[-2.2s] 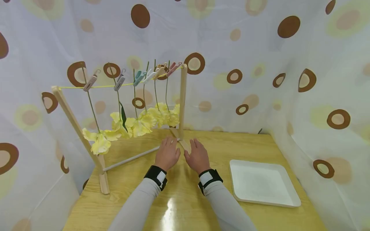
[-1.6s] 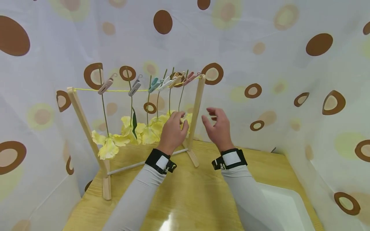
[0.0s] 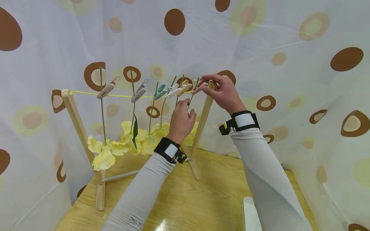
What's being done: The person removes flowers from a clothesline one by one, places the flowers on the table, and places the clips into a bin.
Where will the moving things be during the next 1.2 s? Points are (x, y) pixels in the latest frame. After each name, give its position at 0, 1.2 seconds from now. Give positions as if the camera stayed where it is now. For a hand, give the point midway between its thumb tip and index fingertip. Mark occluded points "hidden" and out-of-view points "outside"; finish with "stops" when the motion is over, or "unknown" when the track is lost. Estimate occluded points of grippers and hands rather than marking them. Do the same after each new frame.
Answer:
yellow flower with stem: (189, 108) (189, 123)

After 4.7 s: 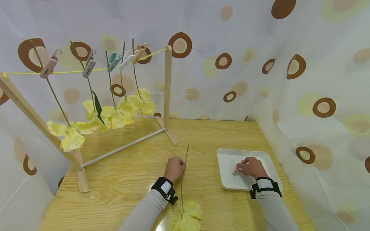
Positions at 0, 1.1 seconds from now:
left hand: (189, 164) (168, 132)
right hand: (242, 165) (213, 130)

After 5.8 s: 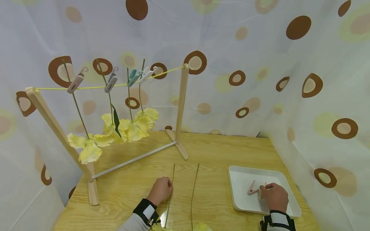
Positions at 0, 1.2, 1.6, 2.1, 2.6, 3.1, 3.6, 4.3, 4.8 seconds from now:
tan clothes clip: (262, 191) hidden (268, 201) stops
white clothes clip: (146, 75) (146, 75) (146, 75) (146, 75) (145, 76) (144, 77) (147, 75) (172, 75) (207, 109)
yellow flower with stem: (143, 110) (143, 110) (143, 110) (148, 110) (149, 113) (150, 114) (149, 114) (152, 124) (149, 163)
left hand: (175, 184) (160, 122) (151, 101) (151, 98) (152, 99) (152, 100) (152, 101) (156, 113) (159, 144)
right hand: (265, 185) (214, 118) (180, 91) (158, 74) (153, 72) (152, 74) (155, 73) (181, 74) (214, 107)

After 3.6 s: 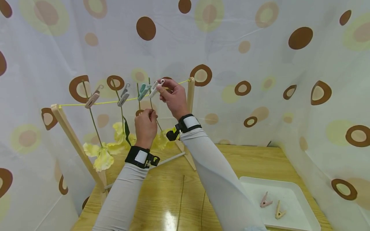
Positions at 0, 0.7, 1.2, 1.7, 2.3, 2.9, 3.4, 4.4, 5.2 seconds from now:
white clothes clip: (156, 89) (178, 87) (213, 118) (252, 152) (262, 192) (257, 197) (258, 198) (262, 200) (262, 200)
yellow flower with stem: (158, 124) (161, 134) (158, 172) (158, 205) (161, 210) (161, 212) (162, 209) stops
yellow flower with stem: (140, 108) (140, 108) (140, 108) (140, 108) (140, 108) (140, 108) (140, 108) (140, 108) (147, 128)
left hand: (161, 112) (165, 123) (168, 153) (169, 189) (172, 195) (170, 195) (169, 188) (147, 112) (150, 108)
right hand: (163, 86) (187, 86) (220, 116) (256, 148) (263, 183) (258, 190) (259, 188) (175, 103) (148, 90)

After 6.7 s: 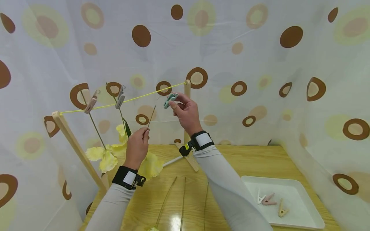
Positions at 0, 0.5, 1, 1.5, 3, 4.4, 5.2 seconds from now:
teal clothes clip: (170, 101) (207, 126) (242, 157) (255, 177) (255, 194) stops
yellow flower with stem: (145, 149) (145, 178) (144, 194) (145, 200) (145, 207) stops
left hand: (155, 131) (162, 159) (159, 181) (159, 188) (158, 180) (132, 121) (131, 117)
right hand: (175, 100) (210, 124) (243, 152) (256, 173) (253, 174) (163, 102) (131, 96)

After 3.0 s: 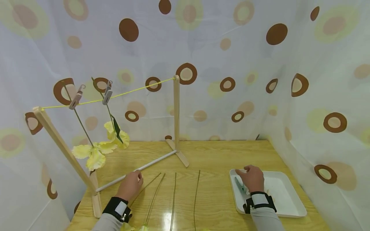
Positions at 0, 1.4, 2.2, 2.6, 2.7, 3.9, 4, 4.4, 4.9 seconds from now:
gray clothes clip: (108, 95) (108, 95) (107, 96) (108, 97) (108, 97) (145, 93) (154, 97) (188, 117) (217, 137)
yellow flower with green leaf: (116, 126) (116, 126) (117, 128) (118, 129) (118, 128) (114, 141) (117, 146) (125, 172) (122, 189)
left hand: (148, 177) (120, 118) (119, 113) (120, 113) (120, 113) (125, 131) (129, 136) (143, 160) (146, 177)
right hand: (242, 168) (152, 98) (118, 92) (115, 95) (114, 95) (152, 93) (160, 97) (193, 116) (220, 135)

